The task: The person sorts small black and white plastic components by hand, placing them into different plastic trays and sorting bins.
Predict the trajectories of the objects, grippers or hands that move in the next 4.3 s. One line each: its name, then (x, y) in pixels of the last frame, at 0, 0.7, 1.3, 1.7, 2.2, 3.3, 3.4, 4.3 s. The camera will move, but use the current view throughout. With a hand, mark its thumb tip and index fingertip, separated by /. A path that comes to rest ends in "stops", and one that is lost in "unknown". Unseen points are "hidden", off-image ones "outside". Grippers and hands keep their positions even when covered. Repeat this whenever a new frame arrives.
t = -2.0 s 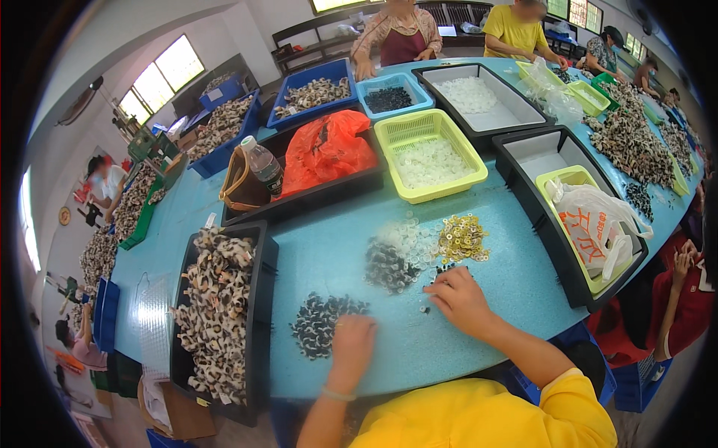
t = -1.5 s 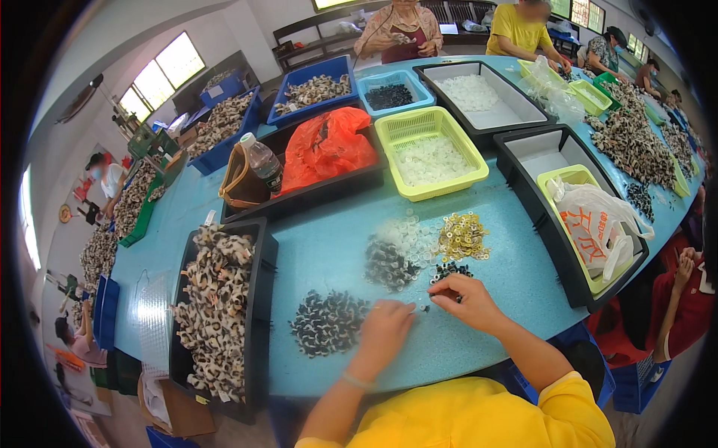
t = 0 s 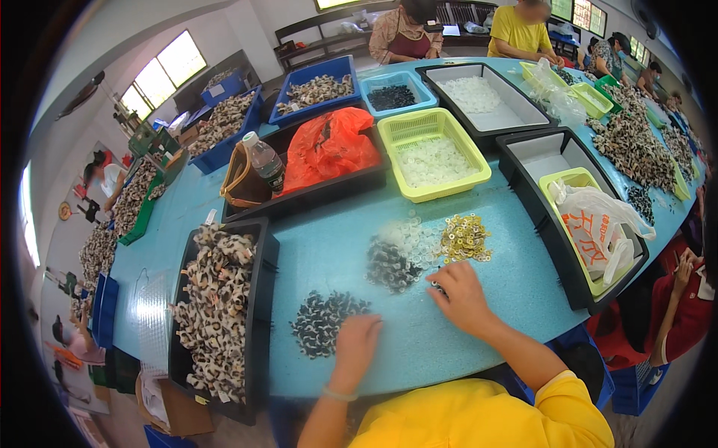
small black plastic cap: hidden (432, 317) (428, 319) (426, 313) (421, 301) (419, 330) (417, 338) hidden
left hand: (381, 327)/(382, 319) (400, 298)/(399, 290) (407, 297)/(403, 293) (403, 291)/(404, 292) (405, 295)/(409, 295) (417, 337)/(415, 325) (415, 343)/(411, 330) (402, 315)/(402, 308)
right hand: (431, 294)/(431, 284) (435, 308)/(431, 310) (432, 318)/(426, 315) (431, 309)/(426, 305) (426, 305)/(422, 294) (422, 334)/(424, 324) (419, 345)/(416, 332) (442, 302)/(439, 300)

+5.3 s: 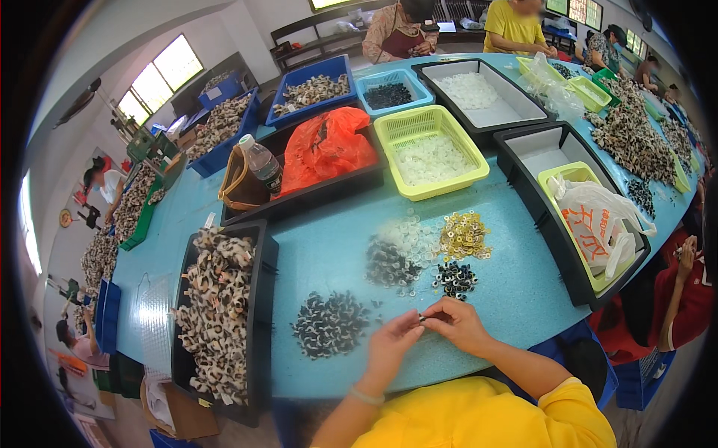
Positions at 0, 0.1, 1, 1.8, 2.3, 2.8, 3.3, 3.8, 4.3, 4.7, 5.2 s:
small black plastic cap: hidden hidden hidden hidden hidden hidden (433, 298) (425, 308) (424, 321) hidden hidden
left hand: (418, 328)/(415, 311) (423, 332)/(418, 313) (379, 313)/(375, 304) (417, 311)/(417, 308) (424, 326)/(422, 313) (379, 317)/(376, 312) (400, 296)/(395, 293) (417, 312)/(417, 307) (423, 327)/(420, 316) (370, 318)/(370, 314) (412, 296)/(406, 284)
right hand: (425, 321)/(425, 314) (426, 323)/(428, 317) (439, 290)/(438, 280) (430, 318)/(425, 313) (428, 324)/(428, 317) (439, 286)/(438, 277) (436, 292)/(434, 293) (428, 310)/(422, 306) (427, 324)/(423, 317) (440, 289)/(439, 281) (439, 299)/(442, 295)

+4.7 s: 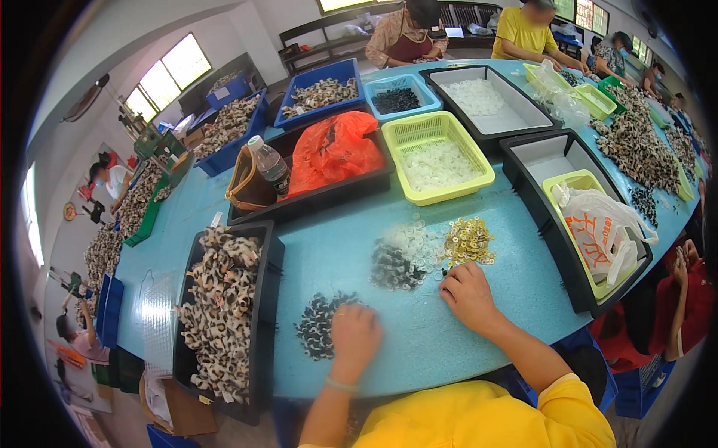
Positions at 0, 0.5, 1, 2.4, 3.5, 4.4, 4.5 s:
small black plastic cap: hidden (439, 302) (425, 310) hidden hidden hidden hidden
small black plastic cap: hidden hidden hidden (453, 295) (428, 319) hidden hidden
left hand: (374, 320)/(374, 316) (416, 299)/(410, 288) (413, 311)/(412, 298) (412, 309)/(413, 303) (430, 328)/(424, 310) (403, 302)/(399, 298) (406, 300)/(401, 296)
right hand: (443, 294)/(443, 285) (443, 303)/(446, 300) (430, 310)/(422, 304) (461, 298)/(463, 296) (431, 321)/(429, 315) (471, 308)/(467, 300) (471, 309)/(467, 300)

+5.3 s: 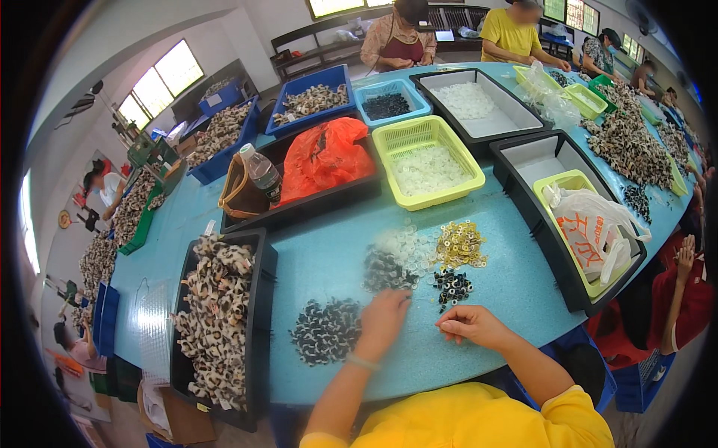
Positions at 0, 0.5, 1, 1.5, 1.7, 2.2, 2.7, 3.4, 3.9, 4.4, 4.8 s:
small black plastic cap: (439, 326) (420, 319) (422, 324) hidden hidden hidden hidden hidden hidden hidden hidden
small black plastic cap: hidden hidden hidden hidden (452, 303) (425, 329) (420, 320) (383, 324) hidden hidden hidden
left hand: (407, 303)/(404, 295) (414, 313)/(414, 311) (420, 331)/(416, 317) (381, 324)/(380, 317) (402, 305)/(398, 300) (411, 316)/(409, 312) (417, 328)/(415, 317) (369, 315)/(370, 309) (369, 286)/(378, 262) (399, 287)/(398, 269) (386, 256)/(385, 250)
right hand: (442, 328)/(437, 325) (425, 320)/(422, 316) (424, 327)/(423, 318) (454, 310)/(455, 302) (454, 308)/(456, 302) (431, 323)/(423, 321) (426, 323)/(422, 314) (399, 326)/(396, 321) (453, 300)/(448, 292) stops

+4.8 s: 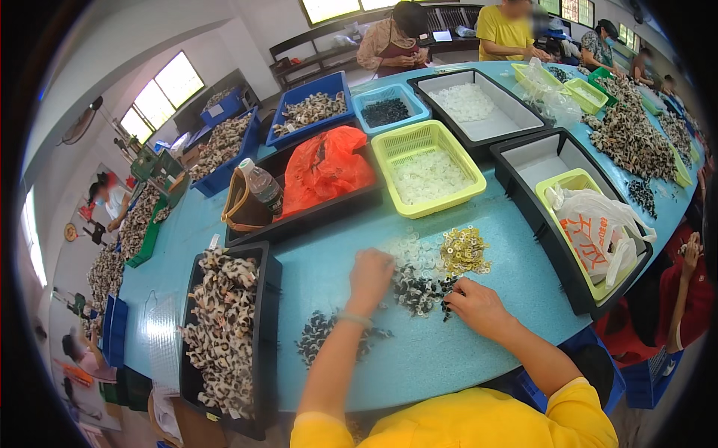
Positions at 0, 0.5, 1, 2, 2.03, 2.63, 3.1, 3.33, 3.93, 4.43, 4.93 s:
small black plastic cap: hidden hidden hidden hidden hidden (442, 322) (441, 325) (440, 326) (430, 331) (424, 326) (412, 334)
left hand: (391, 264)/(389, 259) (374, 257)/(372, 251) (360, 295)/(361, 286) (415, 346)/(416, 332) (416, 347)/(417, 333) (427, 361)/(422, 341) (393, 343)/(394, 338) (382, 324)/(378, 319) (394, 314)/(394, 308) (422, 333)/(421, 322) (412, 338)/(412, 330)
right hand: (452, 308)/(452, 301) (452, 308)/(454, 301) (452, 307)/(452, 300) (432, 342)/(427, 337) (430, 344)/(425, 338) (430, 352)/(427, 345) (452, 327)/(441, 320) (450, 325)/(442, 321) (433, 336)/(432, 330) (428, 328)/(425, 325) (448, 333)/(442, 325)

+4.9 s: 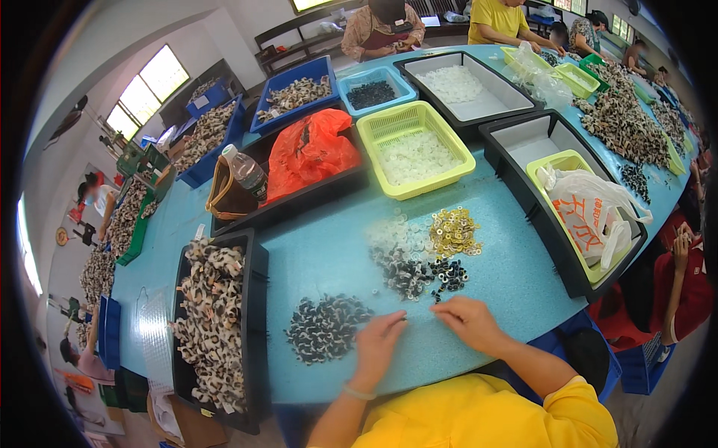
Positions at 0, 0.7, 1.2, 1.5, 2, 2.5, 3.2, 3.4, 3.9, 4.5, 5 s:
small black plastic cap: hidden (437, 312) (431, 321) (424, 319) (411, 320) (409, 322) hidden hidden hidden hidden hidden
small black plastic cap: hidden hidden hidden hidden hidden hidden hidden (435, 296) (434, 305) (419, 302) (419, 317)
left hand: (403, 324)/(403, 315) (370, 296)/(368, 292) (371, 300)/(372, 294) (378, 305)/(380, 299) (405, 329)/(405, 302) (413, 336)/(406, 310) (382, 322)/(386, 316) (387, 310)/(386, 304) (410, 301)/(407, 296) (410, 305)/(407, 294) (421, 329)/(416, 310)
right hand: (440, 317)/(434, 309) (440, 319)/(441, 312) (436, 325)/(434, 320) (427, 324)/(423, 319) (416, 322)/(413, 317) (419, 323)/(414, 314) (437, 300)/(440, 292) (438, 306)/(442, 299) (437, 310)/(435, 304) (427, 305)/(423, 297) (423, 321)/(423, 310)

